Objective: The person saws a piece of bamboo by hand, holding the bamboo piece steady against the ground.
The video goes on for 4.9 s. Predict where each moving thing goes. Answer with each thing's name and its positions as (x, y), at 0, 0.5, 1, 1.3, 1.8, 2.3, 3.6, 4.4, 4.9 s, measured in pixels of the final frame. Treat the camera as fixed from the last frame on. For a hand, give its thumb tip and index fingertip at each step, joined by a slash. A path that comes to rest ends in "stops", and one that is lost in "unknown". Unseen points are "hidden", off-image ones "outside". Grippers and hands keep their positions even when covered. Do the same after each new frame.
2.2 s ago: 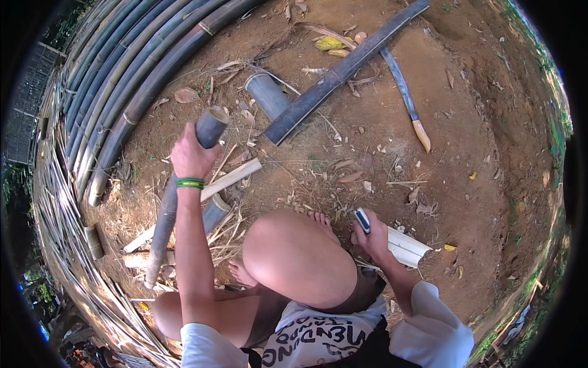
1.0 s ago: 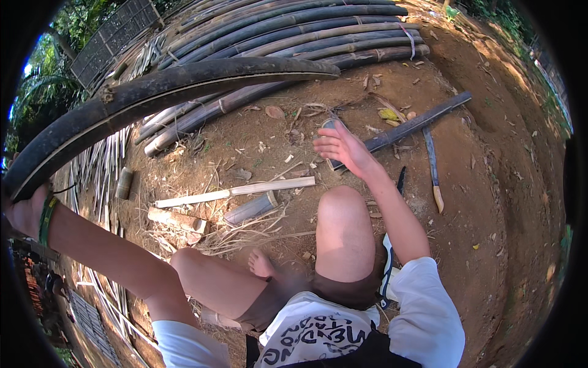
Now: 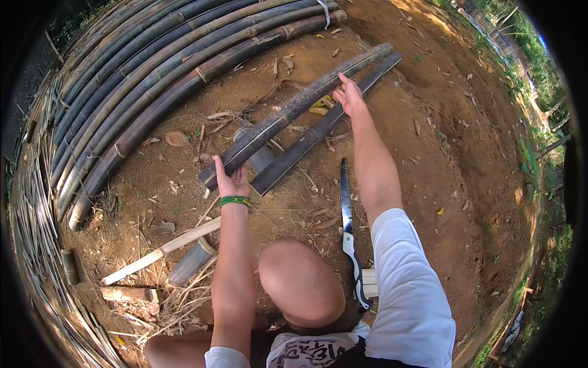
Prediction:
dark bamboo length with notched end: (296, 107) (290, 94) (299, 94) (287, 104) (235, 167) (213, 195) (206, 198) (203, 203) (223, 179)
long dark split bamboo length: (326, 124) (323, 121) (314, 119) (297, 124) (253, 184) (194, 230) (176, 247) (173, 250) (231, 197)
left hand: (211, 159)/(227, 161) (233, 157)/(219, 156) (252, 151)/(238, 124) (244, 158)/(227, 140) (164, 241)/(151, 219) (194, 253)/(165, 235) (201, 260)/(169, 230) (198, 262)/(170, 233) (196, 263)/(167, 235)
right hand: (338, 75)/(336, 78) (313, 124)/(331, 127) (317, 120)/(325, 126) (298, 128)/(305, 133) (215, 226)/(219, 227) (264, 199)/(245, 180) (267, 195)/(251, 177) (270, 195)/(254, 176) (290, 180)/(267, 148)

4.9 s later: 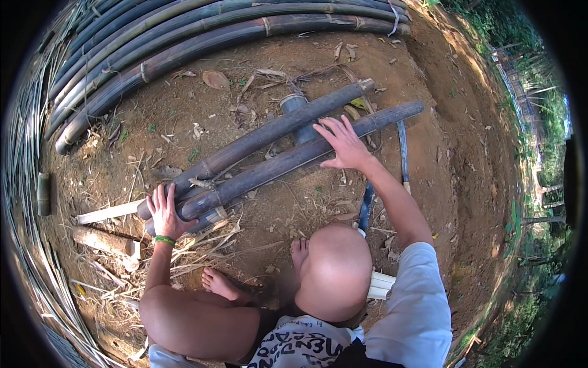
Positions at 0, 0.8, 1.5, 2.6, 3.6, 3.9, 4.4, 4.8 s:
dark bamboo length with notched end: (257, 140) (281, 140) (274, 164) (272, 163) (225, 117) (217, 104) stops
long dark split bamboo length: (285, 162) (303, 174) (292, 200) (313, 175) (246, 130) (233, 148) (235, 158) (248, 157)
left hand: (192, 223)/(170, 184) (176, 225)/(161, 185) (162, 228)/(153, 188) (170, 229)/(153, 188) (108, 200)/(99, 160) (220, 142)/(220, 107) (297, 157)/(303, 132) (305, 155)/(311, 133)
right hand: (326, 164)/(318, 124) (385, 114)/(368, 91) (389, 168)/(390, 127) (392, 160)/(388, 139) (332, 118)/(324, 95) (313, 141)/(306, 118) (312, 155)/(308, 129) (339, 204)/(354, 183)

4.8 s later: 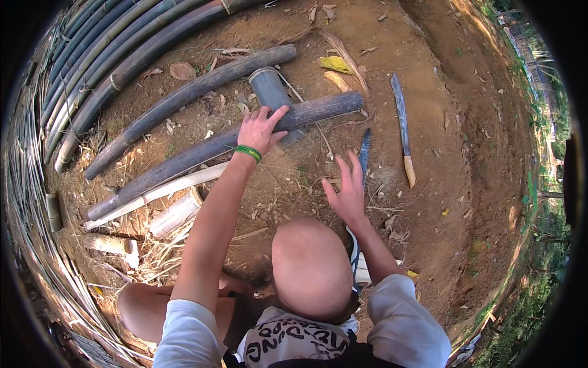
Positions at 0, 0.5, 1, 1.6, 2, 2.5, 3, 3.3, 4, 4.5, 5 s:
long dark split bamboo length: (221, 144) (227, 140) (224, 142) (226, 143) (224, 145) (224, 145) (226, 147) (228, 158) stops
hand saw with white and black handle: (355, 225) (358, 209) (379, 206) (329, 174) (335, 186) (319, 141) (328, 161) (326, 165) (329, 182) (318, 150) (326, 169)
left hand: (283, 132)/(286, 107) (292, 127)/(294, 100) (297, 126)/(300, 98) (294, 127)/(299, 102) (293, 128)/(299, 103) (293, 129)/(293, 104) (300, 116)/(283, 109) (306, 137)/(282, 125) (304, 125)/(279, 129) stops
right hand: (325, 183)/(339, 159) (349, 249)/(362, 239) (352, 228)/(360, 218) (324, 206)/(327, 203) (335, 218)/(341, 218) (320, 171)/(326, 174) (327, 185)/(334, 186) (325, 186)/(331, 184) (327, 203)/(333, 201) (318, 173)/(325, 177) (324, 188)/(330, 195)

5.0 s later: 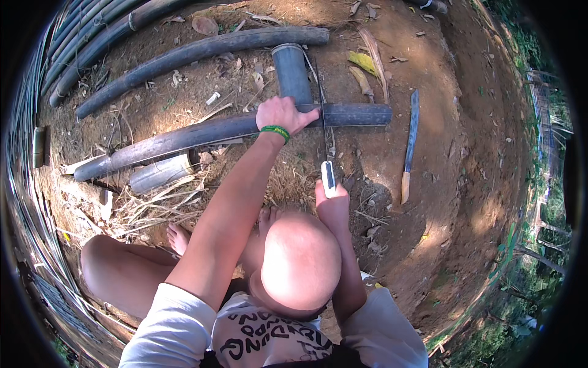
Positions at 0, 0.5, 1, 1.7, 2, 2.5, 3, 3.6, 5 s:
hand saw with white and black handle: (327, 162) (330, 183) (329, 165) (319, 139) (324, 154) (324, 130) (322, 168) (322, 173) (326, 147)
left hand: (317, 112)/(287, 110) (316, 116)/(286, 113) (317, 111)/(286, 109) (283, 127)/(276, 100) (283, 129)/(278, 105) (281, 124)/(279, 104) (281, 125)/(279, 105) (280, 124)/(275, 104) (283, 129)/(275, 105)
right hand: (318, 181)/(322, 189) (321, 201)/(325, 208) (321, 187)/(325, 193) (313, 160)/(318, 174) (316, 177)/(320, 188) (315, 155)/(320, 166) (317, 187)/(321, 198) (315, 190)/(319, 200) (329, 159)/(321, 177)

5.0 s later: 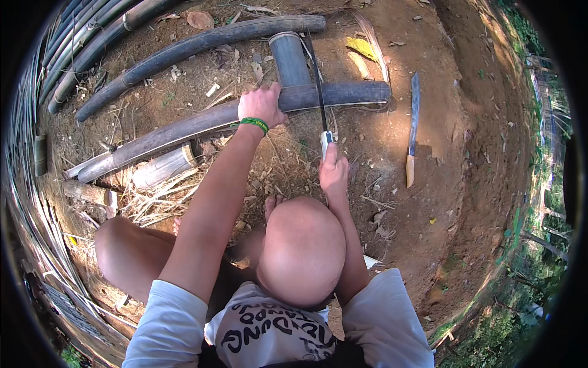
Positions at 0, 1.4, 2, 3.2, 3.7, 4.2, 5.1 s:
hand saw with white and black handle: (326, 132) (309, 148) (332, 144) (326, 128) (330, 166) (339, 186) (323, 93)
right hand: (330, 143)/(322, 162) (318, 173)/(319, 179) (335, 173)/(331, 181) (331, 158)/(329, 168) (332, 190)/(332, 194) (339, 208)/(337, 211) (329, 126)/(326, 144)

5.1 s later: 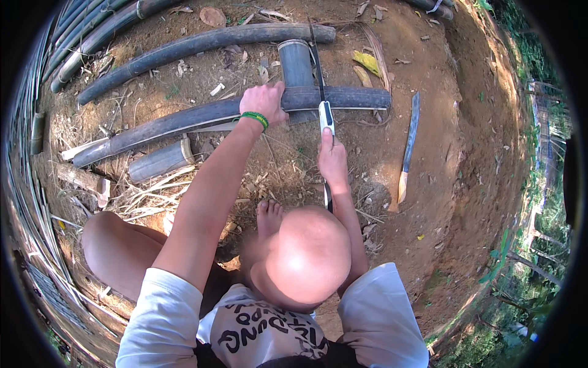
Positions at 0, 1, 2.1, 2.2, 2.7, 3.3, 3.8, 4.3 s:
hand saw with white and black handle: (324, 103) (325, 152) (326, 180) (324, 110) (325, 149) (322, 121) (327, 163) (327, 182)
right hand: (327, 137)/(322, 153) (323, 179)/(321, 185) (325, 200)/(319, 206) (320, 139)/(319, 150) (324, 179)/(322, 187) (321, 151)/(318, 161) (326, 193)/(325, 198) (328, 210)/(324, 211)

